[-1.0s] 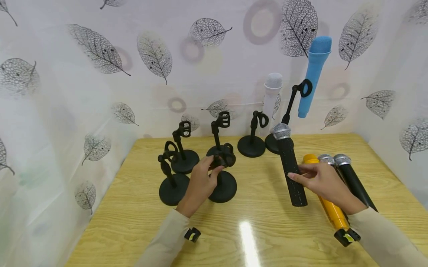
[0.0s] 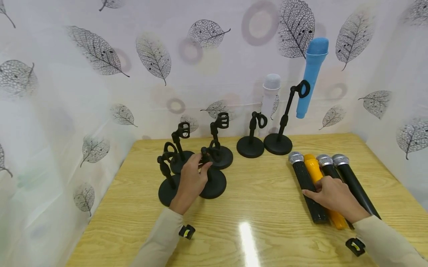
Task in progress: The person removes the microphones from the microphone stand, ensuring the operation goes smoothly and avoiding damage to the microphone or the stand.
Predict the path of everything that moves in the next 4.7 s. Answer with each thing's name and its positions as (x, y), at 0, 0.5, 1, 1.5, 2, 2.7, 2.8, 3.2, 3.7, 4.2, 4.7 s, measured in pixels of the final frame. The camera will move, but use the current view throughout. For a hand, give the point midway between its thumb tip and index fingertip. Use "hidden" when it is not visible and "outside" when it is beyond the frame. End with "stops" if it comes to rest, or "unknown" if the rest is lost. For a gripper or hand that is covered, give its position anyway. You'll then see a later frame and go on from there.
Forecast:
short black microphone stand: (251, 135) (251, 135) (251, 135) (251, 135) (251, 135) (253, 133) (253, 133) (253, 135) (253, 141) (254, 151) (254, 160)
white microphone: (268, 102) (268, 102) (268, 102) (268, 102) (268, 102) (268, 102) (268, 102) (269, 104) (271, 109) (272, 117) (274, 126)
left hand: (211, 160) (209, 159) (206, 173) (253, 169) (258, 136) (252, 124) (253, 123) (254, 124) (256, 130) (257, 140) (259, 152)
right hand: (311, 196) (313, 196) (313, 188) (308, 181) (295, 178) (282, 165) (281, 164) (279, 161) (277, 158) (278, 153) (274, 143)

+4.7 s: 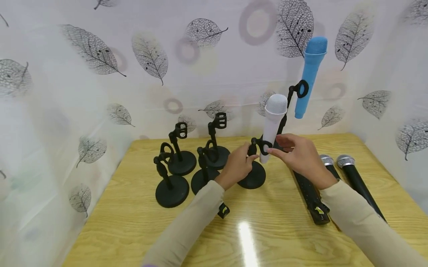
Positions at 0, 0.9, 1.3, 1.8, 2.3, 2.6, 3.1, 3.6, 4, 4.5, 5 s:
short black microphone stand: (251, 161) (249, 176) (247, 179) (246, 179) (246, 179) (246, 179) (246, 179) (246, 179) (246, 179) (247, 178) (246, 173)
white microphone: (272, 127) (269, 140) (268, 143) (266, 142) (267, 135) (269, 130) (269, 126) (270, 120) (289, 102) (297, 111) (292, 140)
left hand: (256, 152) (253, 170) (253, 168) (252, 169) (252, 169) (252, 170) (252, 169) (252, 170) (252, 170) (252, 169) (252, 162)
right hand: (272, 144) (264, 150) (263, 153) (262, 151) (263, 152) (264, 150) (263, 153) (263, 148) (273, 135) (285, 138) (289, 161)

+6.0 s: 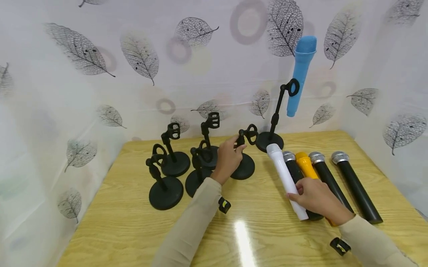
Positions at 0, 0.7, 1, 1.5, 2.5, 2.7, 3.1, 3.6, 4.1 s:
short black microphone stand: (241, 152) (241, 144) (241, 142) (241, 138) stops
white microphone: (286, 181) (292, 184) (295, 183) (302, 180) (303, 172) stops
left hand: (245, 140) (245, 131) (244, 128) (243, 125) (270, 131) (271, 125) (277, 115) (277, 118) (276, 121)
right hand: (291, 196) (297, 199) (300, 197) (304, 195) (297, 183) (292, 182) (287, 181) stops

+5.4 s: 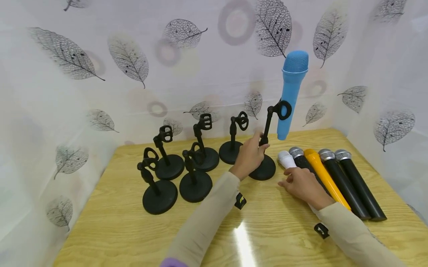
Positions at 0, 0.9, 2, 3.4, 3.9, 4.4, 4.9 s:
tall black microphone stand: (265, 138) (246, 155) (236, 160) stops
blue microphone: (290, 94) (268, 107) (255, 111) (253, 111) (253, 108) (254, 102) (255, 96)
left hand: (268, 140) (250, 156) (237, 142) (243, 130) stops
right hand: (282, 180) (281, 178) (274, 160) (250, 113) stops

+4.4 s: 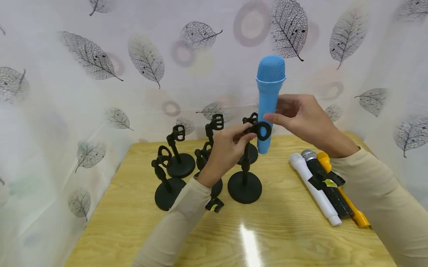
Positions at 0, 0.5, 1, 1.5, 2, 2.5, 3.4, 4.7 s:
blue microphone: (268, 103) (268, 96) (270, 89) (272, 82) (284, 61) (304, 58) (287, 131) (285, 180)
left hand: (255, 130) (255, 131) (255, 130) (255, 131) (255, 131) (252, 130) (248, 129) (246, 129)
right hand: (263, 111) (263, 111) (265, 109) (267, 102) (275, 86) (295, 79) (290, 137) (287, 183)

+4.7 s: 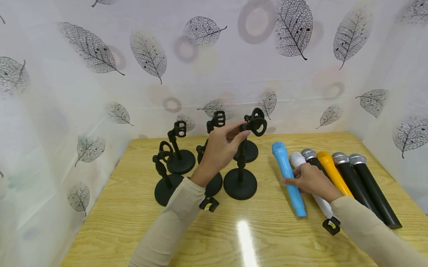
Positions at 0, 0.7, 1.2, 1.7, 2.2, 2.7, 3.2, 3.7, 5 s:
left hand: (249, 127) (249, 128) (246, 131) (238, 154) (240, 168) (246, 167) (249, 167) stops
right hand: (288, 181) (287, 186) (288, 186) (289, 175) (264, 166) (243, 163) (241, 161) stops

